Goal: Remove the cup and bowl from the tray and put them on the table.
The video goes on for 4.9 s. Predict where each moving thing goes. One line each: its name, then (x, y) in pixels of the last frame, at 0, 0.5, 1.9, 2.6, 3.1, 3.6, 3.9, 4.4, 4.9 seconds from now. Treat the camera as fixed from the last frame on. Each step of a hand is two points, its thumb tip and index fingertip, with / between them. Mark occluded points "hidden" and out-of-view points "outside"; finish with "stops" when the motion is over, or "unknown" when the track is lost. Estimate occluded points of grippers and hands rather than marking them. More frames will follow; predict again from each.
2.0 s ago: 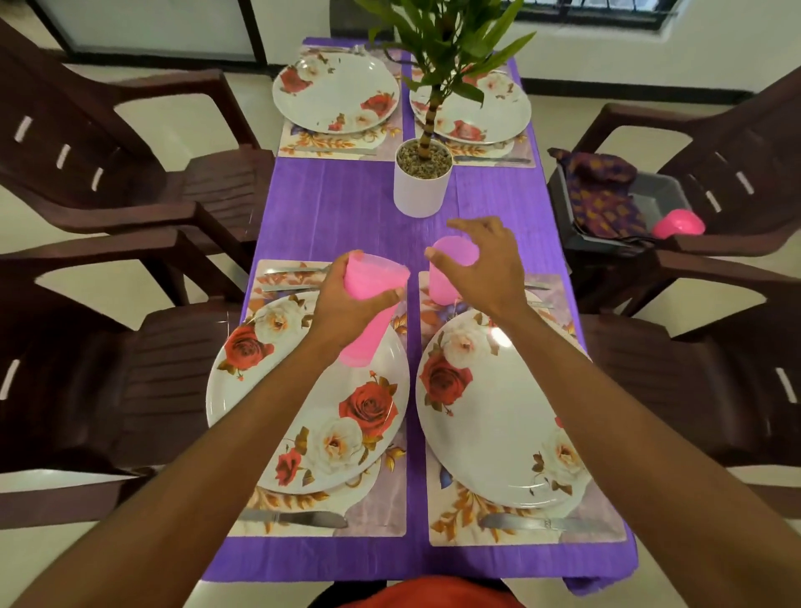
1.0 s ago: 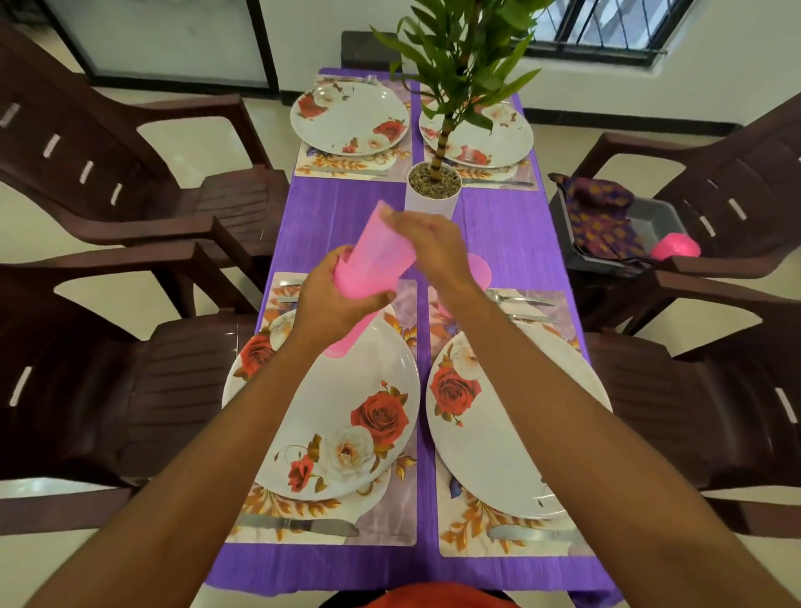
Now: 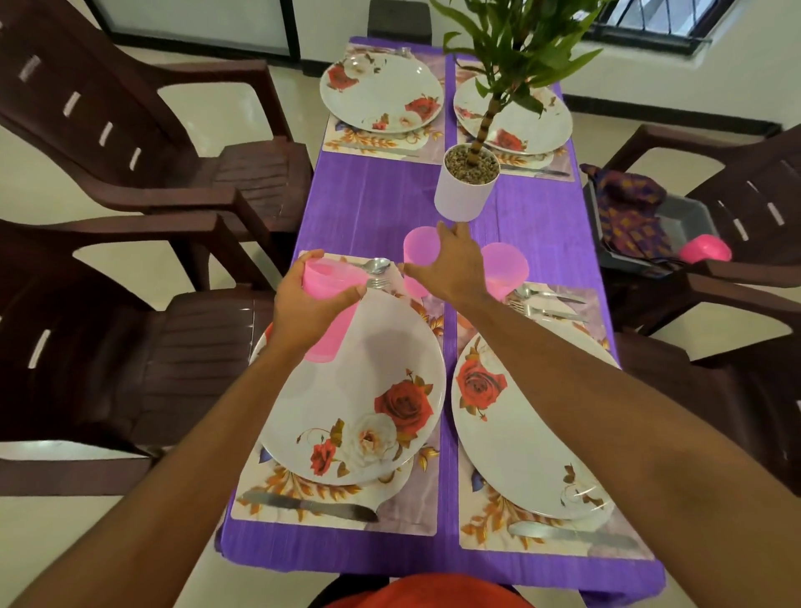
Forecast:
translucent pink cup: (419, 258) (422, 260) (419, 281) stops
translucent pink cup: (332, 296) (354, 310) outside outside outside outside outside outside outside
translucent pink cup: (328, 318) (347, 334) outside outside outside outside outside outside outside
left hand: (362, 286)/(325, 253) (386, 309)/(352, 268) outside outside outside outside outside outside outside
right hand: (397, 266)/(439, 232) (410, 258)/(436, 244) outside outside outside outside outside outside outside

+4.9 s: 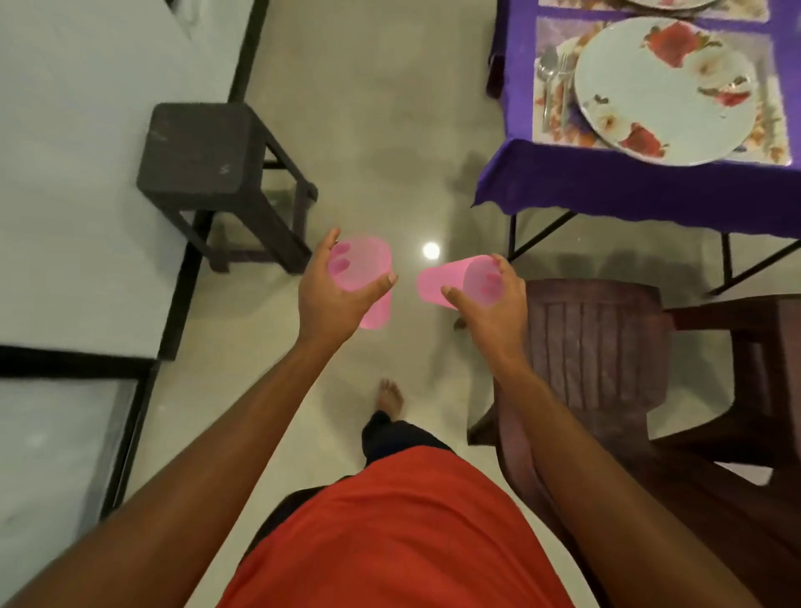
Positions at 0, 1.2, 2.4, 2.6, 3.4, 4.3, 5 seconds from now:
translucent pink cup: (459, 282) (782, 33) stops
translucent pink cup: (364, 278) outside outside outside outside stops
left hand: (393, 273)/(335, 226) outside outside outside outside outside outside
right hand: (444, 288)/(491, 254) outside outside (746, 28)/(787, 56) outside outside outside

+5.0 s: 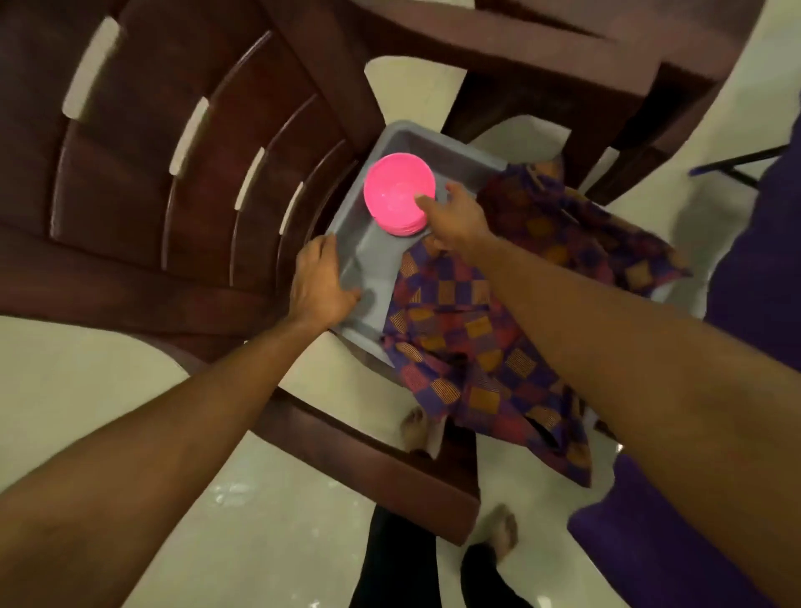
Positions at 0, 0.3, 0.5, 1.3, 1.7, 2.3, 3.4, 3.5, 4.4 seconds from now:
bright pink bowl: (399, 189) (400, 194) (405, 208) (584, 369) outside outside outside outside outside
bright pink bowl: (400, 201) (400, 201) (404, 213) (581, 376) outside outside outside outside outside
left hand: (360, 292)/(329, 238) (354, 272)/(327, 229) (363, 251)/(335, 217) (520, 338)/(560, 340) (742, 605)/(734, 531) outside outside outside unknown
right hand: (413, 197)/(443, 192) (422, 215)/(425, 196) (428, 229)/(426, 205) (650, 328)/(606, 356) outside outside outside outside unknown

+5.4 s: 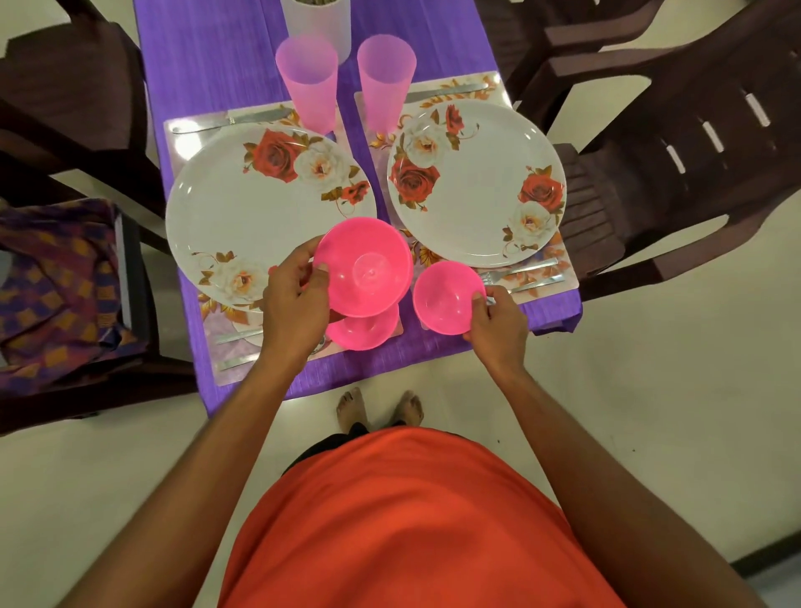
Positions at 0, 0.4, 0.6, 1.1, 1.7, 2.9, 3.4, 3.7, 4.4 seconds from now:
bright pink bowl: (363, 266) (383, 263) (417, 263) (637, 263) outside outside outside outside outside
bright pink bowl: (363, 270) (382, 267) (416, 266) (633, 265) outside outside outside outside outside
left hand: (320, 262)/(329, 233) (341, 259)/(349, 231) (374, 256)/(387, 228) (616, 242)/(614, 221) outside outside outside outside outside
right hand: (478, 290)/(482, 289) (484, 291)/(491, 292) (516, 280)/(512, 289) (677, 257)/(671, 269) outside outside outside outside outside

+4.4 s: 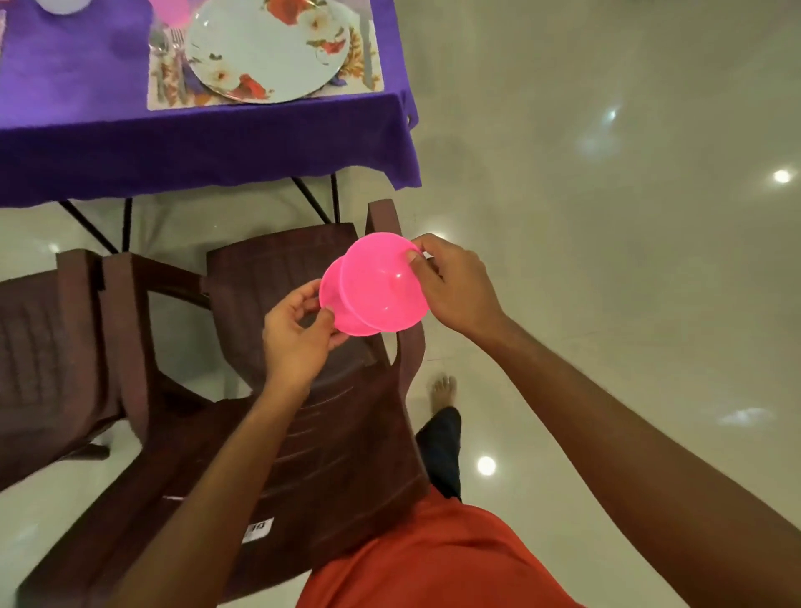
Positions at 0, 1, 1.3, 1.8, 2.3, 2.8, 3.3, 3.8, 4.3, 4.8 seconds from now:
bright pink bowl: (386, 282) (412, 3) outside outside stops
bright pink bowl: (338, 298) (377, 75) (368, 27) outside outside outside outside outside stops
left hand: (331, 308)/(327, 281) (370, 95)/(355, 76) (362, 47)/(342, 28) outside outside outside outside outside outside outside
right hand: (413, 251)/(408, 255) outside/(420, 3) outside outside outside outside outside stops

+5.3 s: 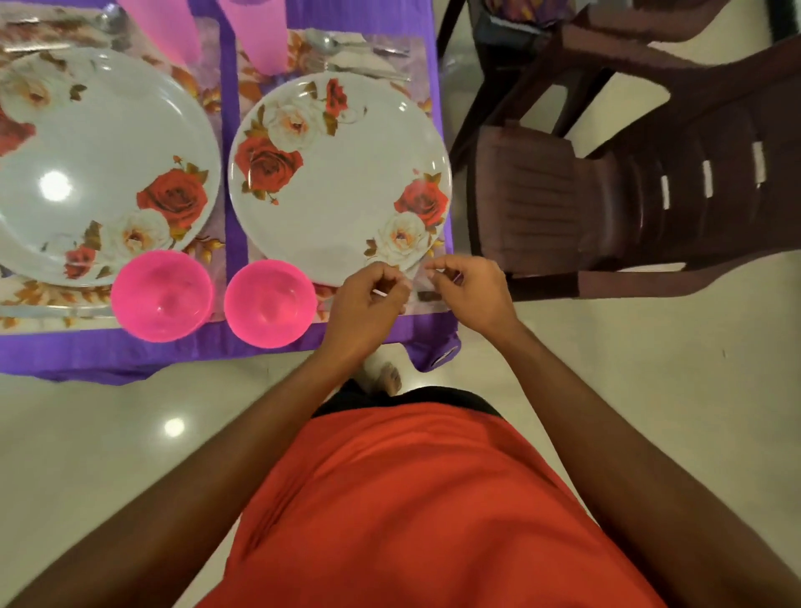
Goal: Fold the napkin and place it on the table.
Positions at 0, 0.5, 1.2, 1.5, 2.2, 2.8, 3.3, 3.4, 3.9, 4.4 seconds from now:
left hand: (401, 286)/(407, 289) (528, 208)/(538, 209) (579, 53)/(587, 54) outside (548, 5)/(537, 3) outside outside outside (462, 26)/(460, 33) outside
right hand: (433, 273)/(425, 263) (561, 219)/(552, 215) (632, 53)/(622, 51) outside outside/(603, 4) outside/(603, 5) outside outside (560, 18)/(564, 22) (546, 4)/(543, 6)

